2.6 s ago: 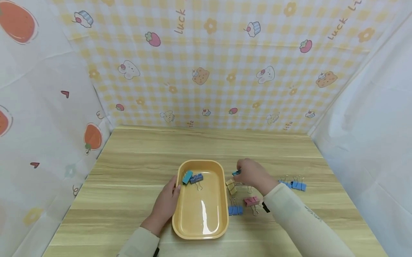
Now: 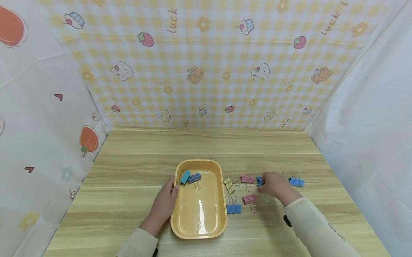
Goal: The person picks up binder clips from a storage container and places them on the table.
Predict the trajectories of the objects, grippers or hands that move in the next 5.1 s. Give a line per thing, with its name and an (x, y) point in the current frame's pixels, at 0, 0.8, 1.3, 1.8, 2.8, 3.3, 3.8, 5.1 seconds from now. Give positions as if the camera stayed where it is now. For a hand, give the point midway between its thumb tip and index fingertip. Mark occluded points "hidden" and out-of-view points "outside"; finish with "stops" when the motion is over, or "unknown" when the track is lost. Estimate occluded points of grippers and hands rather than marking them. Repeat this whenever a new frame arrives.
teal binder clip: (261, 183) (264, 191) (265, 194) (266, 197) (266, 199) hidden hidden (272, 204)
right hand: (259, 189) (262, 195) (264, 199) (266, 201) (266, 204) (266, 205) (266, 205) (261, 195)

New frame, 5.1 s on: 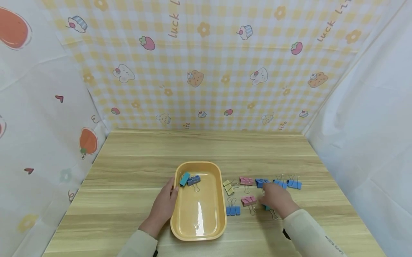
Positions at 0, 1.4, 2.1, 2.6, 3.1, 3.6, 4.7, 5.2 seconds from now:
right hand: (260, 197) (230, 170) (210, 170) (199, 171) (188, 174) (180, 179) stops

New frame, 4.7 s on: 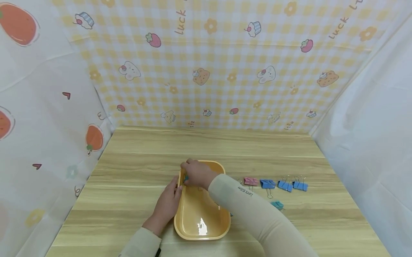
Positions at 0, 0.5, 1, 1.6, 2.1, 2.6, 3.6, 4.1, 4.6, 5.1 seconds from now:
right hand: (180, 177) (181, 178) (181, 179) (181, 180) (182, 181) (182, 182) (185, 183) (187, 183) (187, 180) (191, 180)

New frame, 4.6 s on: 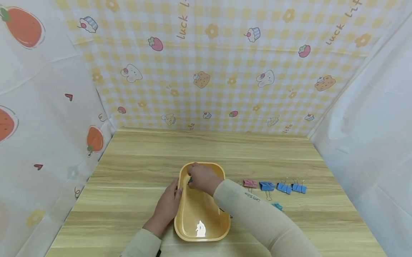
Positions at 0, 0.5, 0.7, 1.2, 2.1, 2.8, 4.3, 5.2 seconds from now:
teal binder clip: (191, 180) (195, 178) (196, 178) (199, 176) (205, 173) (215, 173) (242, 174) (259, 179)
right hand: (187, 182) (191, 181) (192, 181) (193, 178) (199, 176) (209, 175) (237, 175) (254, 180)

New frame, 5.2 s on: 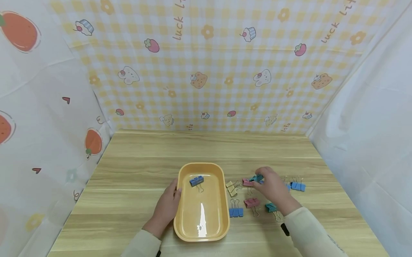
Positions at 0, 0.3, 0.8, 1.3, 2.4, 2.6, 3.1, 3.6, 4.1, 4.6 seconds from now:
teal binder clip: (257, 178) (263, 179) (275, 181) (285, 184) (291, 191) (292, 192) (292, 196) (291, 196) (289, 198) (287, 198)
right hand: (252, 179) (258, 180) (269, 182) (278, 185) (285, 193) (286, 194) (287, 198) (286, 199) stops

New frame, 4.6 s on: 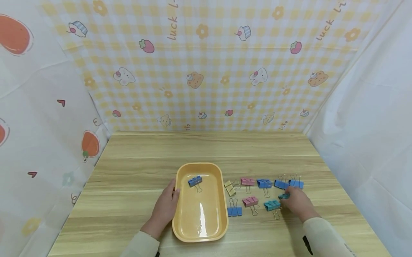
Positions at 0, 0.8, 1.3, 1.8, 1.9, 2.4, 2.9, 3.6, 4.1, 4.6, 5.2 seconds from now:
right hand: (283, 199) (282, 200) (282, 197) (279, 188) (277, 186) (266, 176) (247, 170) (220, 167) (210, 168) (200, 170) (191, 173)

